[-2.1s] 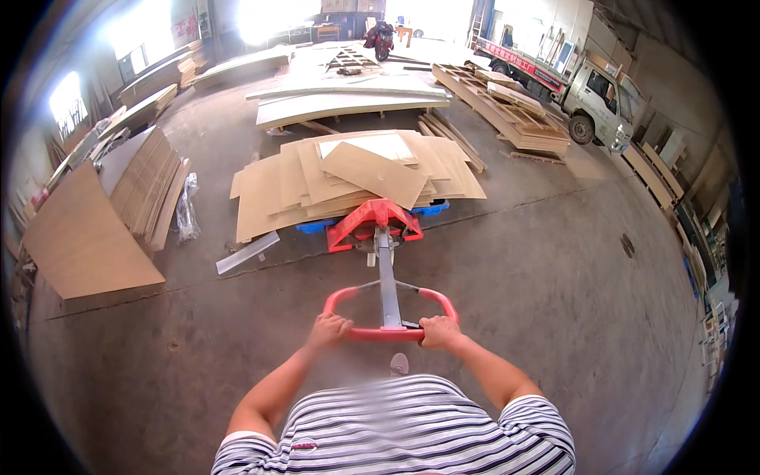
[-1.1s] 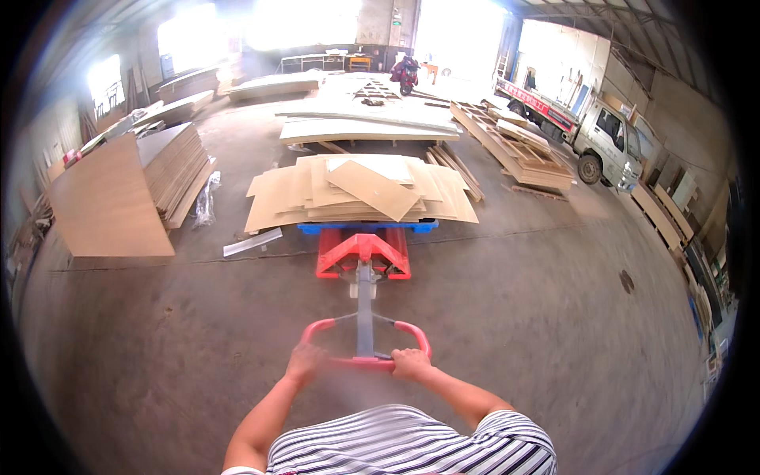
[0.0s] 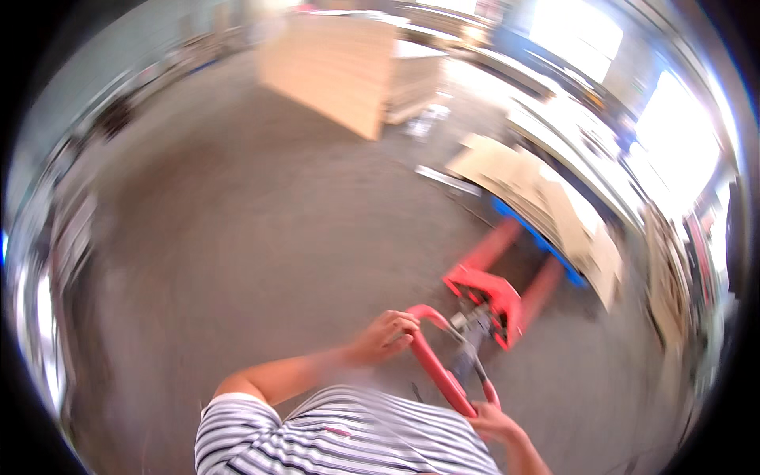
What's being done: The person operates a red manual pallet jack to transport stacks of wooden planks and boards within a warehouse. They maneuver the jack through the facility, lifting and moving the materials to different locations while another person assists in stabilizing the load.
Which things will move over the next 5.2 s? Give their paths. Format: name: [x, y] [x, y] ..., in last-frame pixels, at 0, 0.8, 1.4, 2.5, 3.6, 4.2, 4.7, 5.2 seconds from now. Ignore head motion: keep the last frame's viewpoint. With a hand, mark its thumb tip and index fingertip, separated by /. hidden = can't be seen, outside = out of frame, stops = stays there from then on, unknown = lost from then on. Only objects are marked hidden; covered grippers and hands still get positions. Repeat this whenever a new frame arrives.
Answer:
red manual pallet jack: [487, 309] [355, 324] [278, 241] [216, 150] [185, 114] [170, 102] [151, 106] [137, 109]
left hand: [409, 339]/[413, 331] [231, 380]/[231, 376] [178, 319]/[181, 321] [146, 200]/[148, 204] [135, 142]/[136, 144] [120, 174]/[120, 177] [115, 136]/[116, 138] [107, 164]/[108, 166]
right hand: [456, 419]/[465, 419] [311, 338]/[312, 359] [249, 238]/[246, 256] [208, 153]/[206, 164] [181, 119]/[179, 126] [166, 108]/[165, 114] [148, 109]/[148, 114] [131, 119]/[132, 123]

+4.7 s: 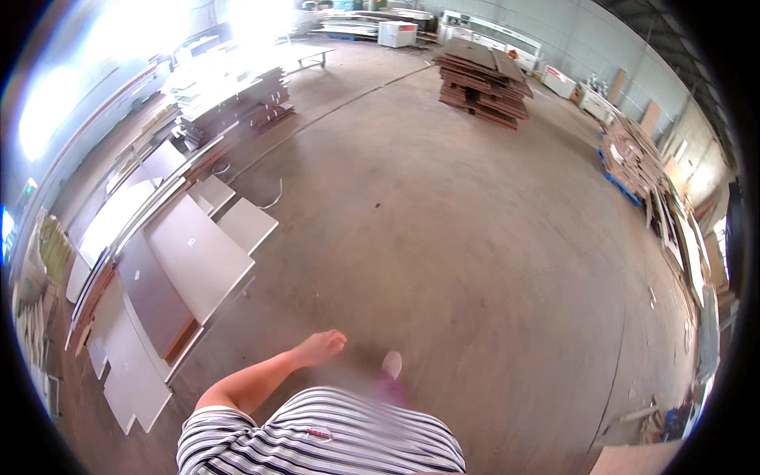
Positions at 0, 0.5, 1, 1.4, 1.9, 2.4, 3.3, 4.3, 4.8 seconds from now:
red manual pallet jack: outside [492, 350] [490, 216] [464, 155] [423, 111] [394, 96] [370, 53] [393, 42] [406, 41]
left hand: [339, 347]/[341, 344] [290, 306]/[289, 312] [333, 161]/[331, 164] [327, 155]/[323, 160] [309, 113]/[307, 118] [318, 82]/[317, 83] [320, 53]/[320, 54] [328, 46]/[327, 48] [332, 43]/[331, 45]
right hand: [486, 420]/[470, 425] [469, 274]/[459, 287] [446, 193]/[438, 205] [429, 145]/[423, 155] [407, 110]/[402, 119] [374, 94]/[378, 104] [369, 52]/[365, 58] [391, 43]/[388, 45] [403, 40]/[404, 43]

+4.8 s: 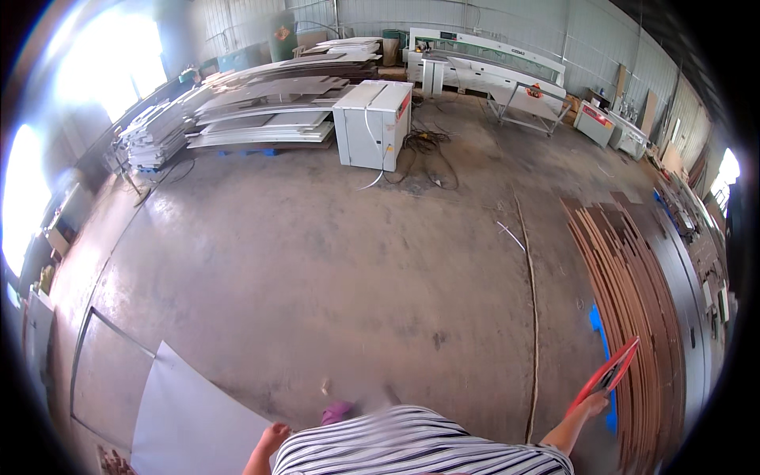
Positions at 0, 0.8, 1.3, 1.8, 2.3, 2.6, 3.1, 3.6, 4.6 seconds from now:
red manual pallet jack: [608, 374] [499, 316] [416, 222] [321, 181] [256, 178] [243, 176] [231, 155] [225, 162] [247, 261]
left hand: [287, 426]/[288, 428] [300, 212]/[302, 214] [356, 174]/[360, 174] [347, 144]/[354, 136] [262, 156]/[268, 148] [224, 160]/[224, 154] [247, 143]/[248, 136] [256, 157]/[255, 147] [263, 269]/[267, 257]
right hand: [606, 386]/[605, 396] [565, 260]/[578, 258] [424, 190]/[432, 192] [304, 202]/[305, 201] [240, 235]/[237, 237] [169, 238]/[165, 235] [183, 160]/[176, 174] [181, 177]/[175, 184] [153, 343]/[149, 346]

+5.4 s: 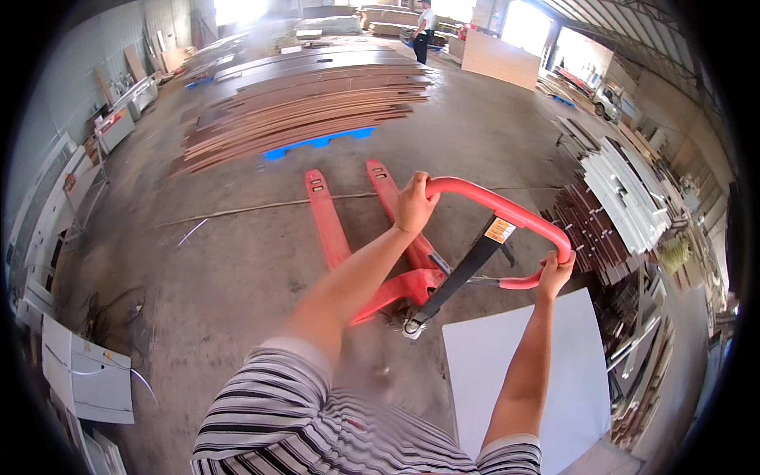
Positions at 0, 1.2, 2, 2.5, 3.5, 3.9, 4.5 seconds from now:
red manual pallet jack: [401, 289] [393, 164] [377, 109] [352, 92] [346, 101] [350, 91] [348, 85]
left hand: [435, 188]/[426, 177] [433, 125]/[424, 116] [325, 82]/[318, 83] [320, 79]/[316, 77] [360, 160]/[357, 162] [353, 136]/[351, 135] [344, 120]/[343, 116]
right hand: [553, 253]/[556, 254] [489, 118]/[490, 117] [396, 73]/[398, 74] [384, 71]/[385, 71] [393, 153]/[393, 157] [382, 125]/[385, 128] [372, 110]/[374, 114]

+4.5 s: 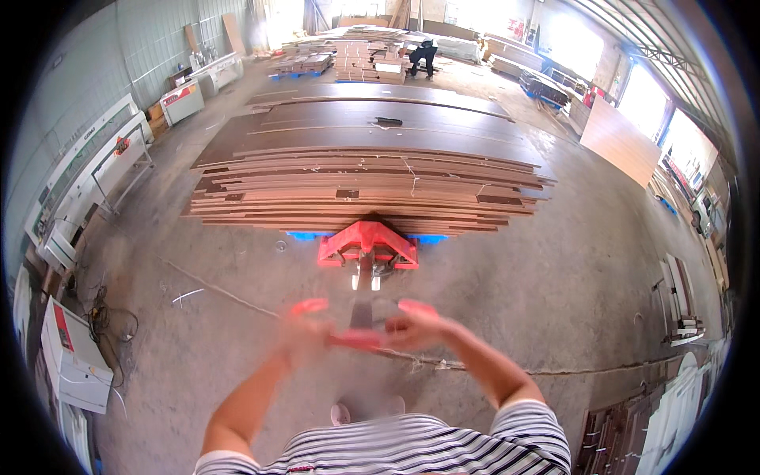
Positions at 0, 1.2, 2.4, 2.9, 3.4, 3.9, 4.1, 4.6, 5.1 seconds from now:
red manual pallet jack: [367, 252] [386, 252] [365, 249] stops
left hand: [324, 346]/[324, 339] [337, 336]/[343, 327] [336, 370]/[336, 365] [349, 424]/[350, 417] [345, 399]/[341, 397] [339, 321]/[344, 313] [343, 400]/[341, 395] [329, 310]/[331, 302] [339, 394]/[341, 389]
right hand: [383, 348]/[393, 342] [388, 354]/[392, 336] [394, 383]/[390, 371] [396, 424]/[391, 416] [395, 410]/[394, 398] [403, 329]/[409, 315] [392, 410]/[392, 401] [389, 315]/[397, 300] [398, 401]/[397, 390]

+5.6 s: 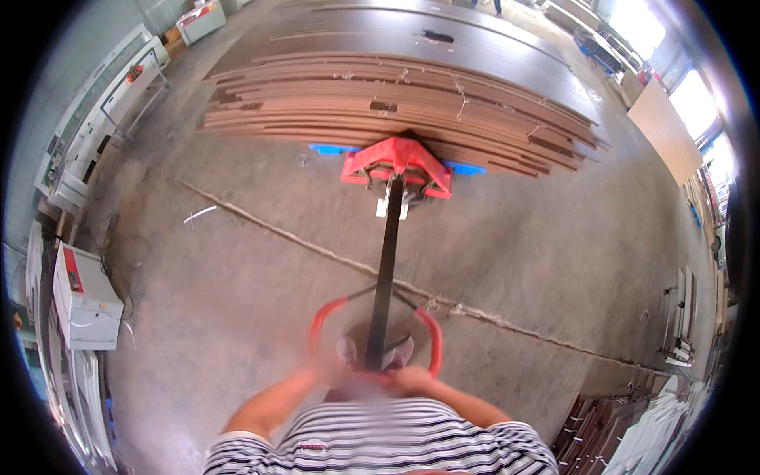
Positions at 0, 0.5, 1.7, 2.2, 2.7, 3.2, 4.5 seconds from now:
left hand: [341, 380]/[344, 372] [359, 276]/[364, 251] [346, 378]/[346, 371] [345, 353]/[346, 339] [363, 366]/[363, 356] [353, 383]/[356, 377] [354, 379]/[357, 373]
right hand: [389, 392]/[394, 383] [428, 274]/[434, 251] [388, 384]/[390, 377] [406, 362]/[406, 346] [406, 370]/[412, 364] [390, 394]/[394, 386] [392, 389]/[399, 383]

